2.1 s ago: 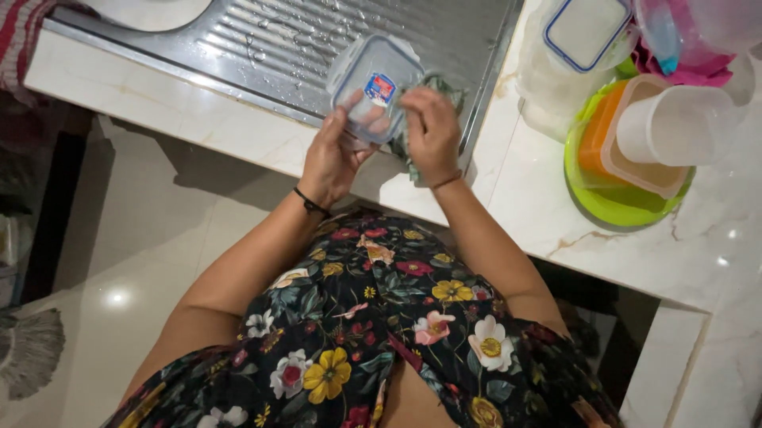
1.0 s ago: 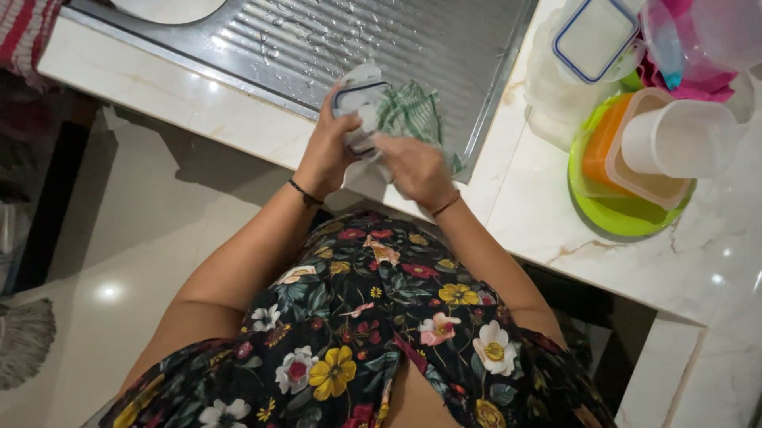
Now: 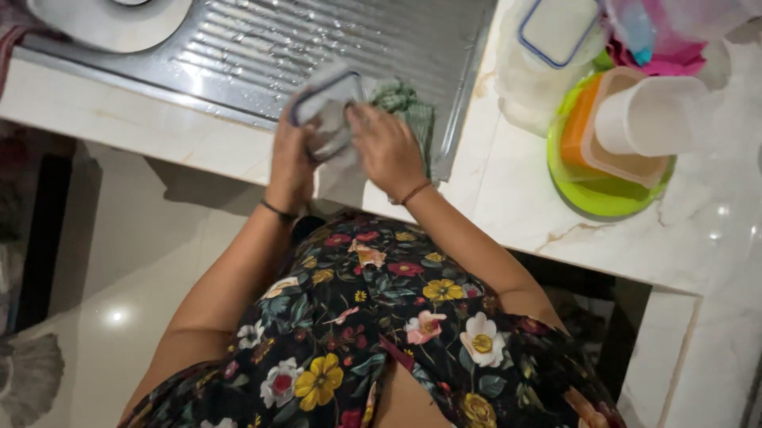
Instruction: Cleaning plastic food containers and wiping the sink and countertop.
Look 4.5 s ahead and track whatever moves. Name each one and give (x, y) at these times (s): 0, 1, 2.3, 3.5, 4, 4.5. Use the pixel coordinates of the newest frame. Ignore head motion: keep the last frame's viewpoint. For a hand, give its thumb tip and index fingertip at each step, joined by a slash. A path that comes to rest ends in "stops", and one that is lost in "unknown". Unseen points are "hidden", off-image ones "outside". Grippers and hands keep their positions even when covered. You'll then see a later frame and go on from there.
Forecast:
clear snap lid with blue seal: (327, 113) (556, 112) (504, 52) stops
green checked cloth: (405, 117) (417, 163) (417, 163) (454, 175) (456, 164) (422, 129)
clear rectangular plastic container: hidden outside outside outside outside (353, 84)
left hand: (311, 133)/(307, 91) (343, 140)/(379, 125) (326, 113)/(345, 103) outside outside (331, 57)/(354, 45)
right hand: (353, 148)/(345, 121) (548, 146)/(547, 149) (559, 147)/(568, 134) (456, 205)/(459, 197) (433, 182)/(461, 154) (446, 130)/(470, 108)

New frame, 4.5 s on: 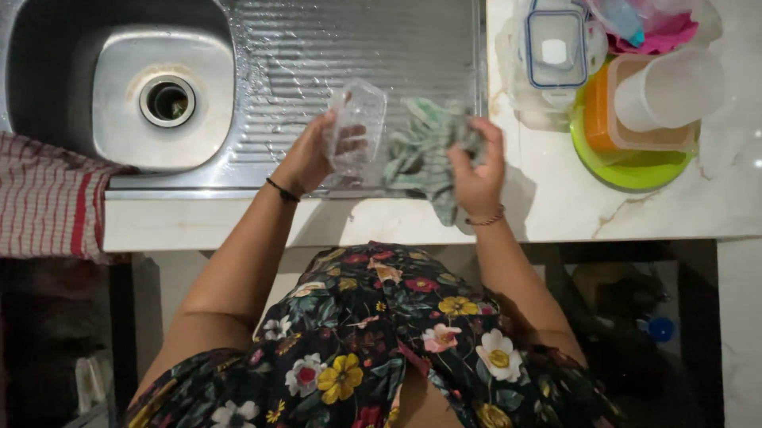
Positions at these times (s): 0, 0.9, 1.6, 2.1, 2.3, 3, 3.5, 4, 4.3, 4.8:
green checked cloth: (429, 152) (352, 164) (358, 160) (342, 161) (347, 179) (375, 144) (360, 145) (376, 163) (376, 160) (365, 152)
clear rectangular plastic container: (355, 128) (343, 155) (336, 152) (317, 137) (323, 154) (340, 155) (342, 159) (344, 158) (339, 155) (317, 139)
left hand: (330, 114)/(348, 98) (299, 147)/(328, 139) (287, 145)/(310, 124) (257, 139)/(287, 117) (253, 142)/(268, 121) (286, 155)/(293, 157) (300, 164)/(315, 168) (297, 161)/(310, 162) (290, 158)/(302, 158) (269, 149)/(282, 149)
right hand: (451, 148)/(468, 123) (324, 170)/(314, 152) (324, 158)/(314, 140) (306, 203)/(304, 175) (338, 181)/(336, 171) (366, 139)/(365, 124) (331, 167)/(321, 148) (373, 136)/(373, 124) (328, 151)/(321, 135) (313, 179)/(294, 165)

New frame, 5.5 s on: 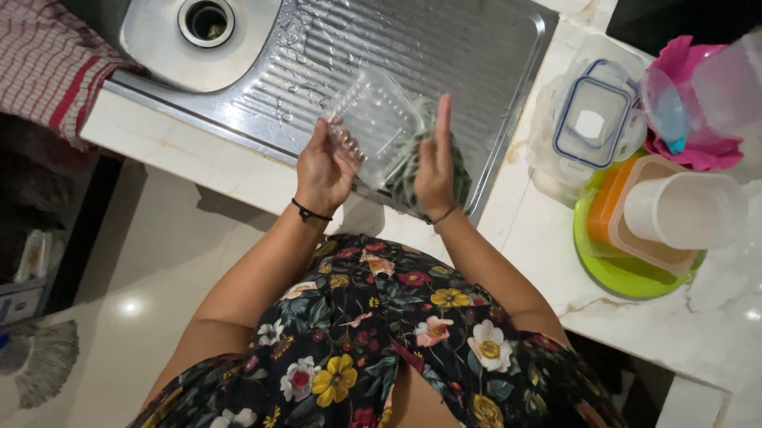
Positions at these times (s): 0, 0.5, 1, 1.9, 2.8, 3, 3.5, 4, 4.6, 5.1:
green checked cloth: (426, 166) (416, 155) (417, 145) (415, 157) (407, 173) (407, 169) (405, 172) (407, 171) (431, 159) (435, 175)
clear rectangular plastic container: (374, 124) (369, 129) (370, 147) (386, 170) (388, 174) (388, 173) (387, 171) (374, 153) (373, 129) (402, 131)
left hand: (318, 120)/(336, 123) (366, 135)/(336, 90) (351, 143)/(364, 112) (382, 176)/(384, 133) (378, 183)/(390, 138) (379, 184)/(389, 139) (375, 184)/(385, 134) (363, 161)/(364, 114) (365, 146)/(363, 95) (379, 141)/(386, 104)
right hand: (418, 140)/(438, 103) (383, 176)/(389, 148) (424, 127)/(441, 115) (394, 145)/(400, 134) (403, 143)/(402, 133) (400, 146)/(403, 135) (401, 138)/(407, 129) (407, 152)/(420, 145) (369, 205)/(368, 159) (383, 203)/(385, 150)

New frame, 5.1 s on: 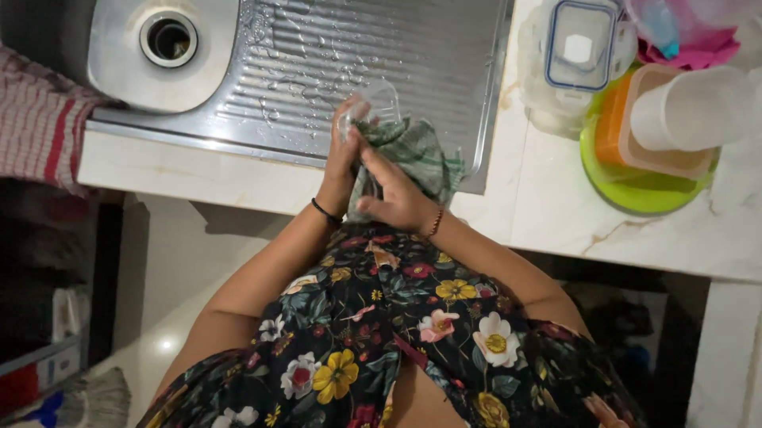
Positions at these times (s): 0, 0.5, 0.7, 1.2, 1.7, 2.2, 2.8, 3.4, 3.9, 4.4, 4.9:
green checked cloth: (411, 160) (453, 159) (461, 168) (531, 167) (523, 174) (509, 178) (508, 182) (526, 159) (513, 180) (529, 163) (515, 188)
clear rectangular plastic container: (371, 121) (463, 104) (472, 108) (514, 158) (510, 160) (502, 151) (518, 141) (511, 95) (500, 98) (495, 127) (529, 134)
left hand: (348, 135)/(351, 96) (400, 120)/(407, 102) (427, 118)/(432, 110) (467, 109)/(476, 133) (468, 101)/(479, 137) (470, 130)/(473, 135) (472, 124)/(477, 130) (465, 75)/(473, 77) (441, 81)/(450, 83) (454, 113)/(462, 115) (459, 108)/(473, 113)
right hand: (362, 198)/(356, 144) (485, 153)/(486, 127) (501, 157)/(506, 137) (499, 160)/(509, 137) (486, 155)/(498, 138) (514, 142)/(512, 128) (520, 140)/(527, 119) (491, 158)/(498, 141) (488, 167)/(485, 146) (454, 154)/(470, 119) (549, 167)/(547, 143)

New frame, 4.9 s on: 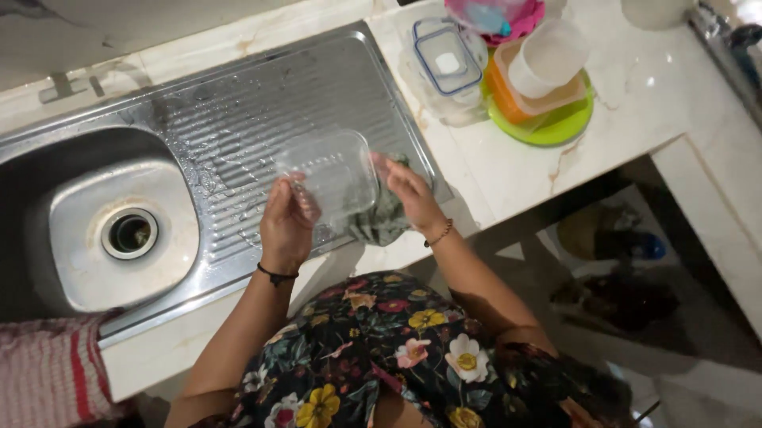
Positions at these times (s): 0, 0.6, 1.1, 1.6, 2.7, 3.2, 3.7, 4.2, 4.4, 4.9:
green checked cloth: (381, 208) (389, 206) (338, 226) (355, 216) (197, 262) (170, 227) (402, 180) (312, 135) (233, 162) (192, 198)
clear rectangular plastic container: (330, 176) (467, 58) (397, 95) stops
left hand: (283, 183)/(298, 179) (426, 227)/(406, 182) (353, 234)/(341, 208) (243, 288)/(214, 269) (165, 354)/(95, 357) (172, 349)/(111, 342) (171, 333)/(127, 308) (170, 332)/(127, 306) (176, 330)/(132, 305) (171, 323)/(131, 301)
right hand: (392, 177)/(380, 160) (465, 86)/(458, 71) (371, 227)/(351, 187) (378, 183)/(359, 178) (188, 297)/(154, 253) (185, 217)/(183, 190) (400, 164)/(411, 145) (310, 151)/(319, 119) (234, 175)/(223, 138) (202, 193)/(183, 166)

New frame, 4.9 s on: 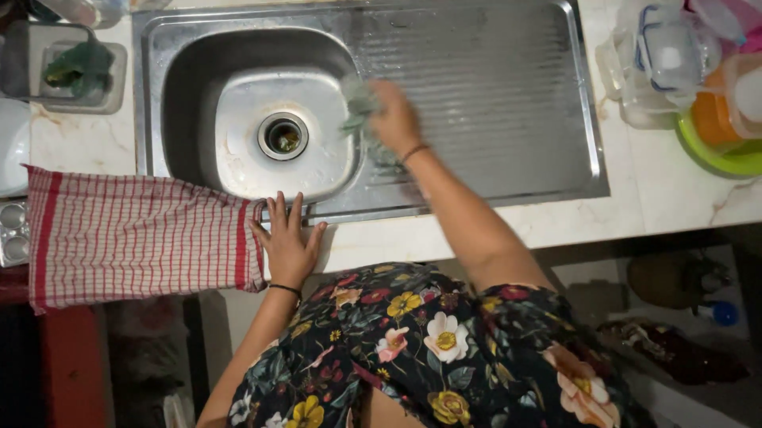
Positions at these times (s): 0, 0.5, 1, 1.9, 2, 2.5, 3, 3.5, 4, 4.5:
green checked cloth: (367, 119) (551, 101) (518, 28) (365, 90) (396, 69) outside outside outside outside (338, 112)
left hand: (324, 226)/(299, 197) (330, 228)/(308, 203) (347, 246)/(321, 221) (350, 246)/(324, 222) (350, 246)/(324, 223) (349, 246)/(323, 224) (350, 238)/(323, 215) (353, 235)/(326, 211) (352, 235)/(326, 211) (345, 233)/(324, 214)
right hand: (376, 116)/(370, 86) (553, 88)/(582, 74) (513, 28)/(538, 3) (369, 71)/(363, 46) (400, 45)/(396, 20) outside outside outside (307, 23)/outside (318, 81)/(320, 66)

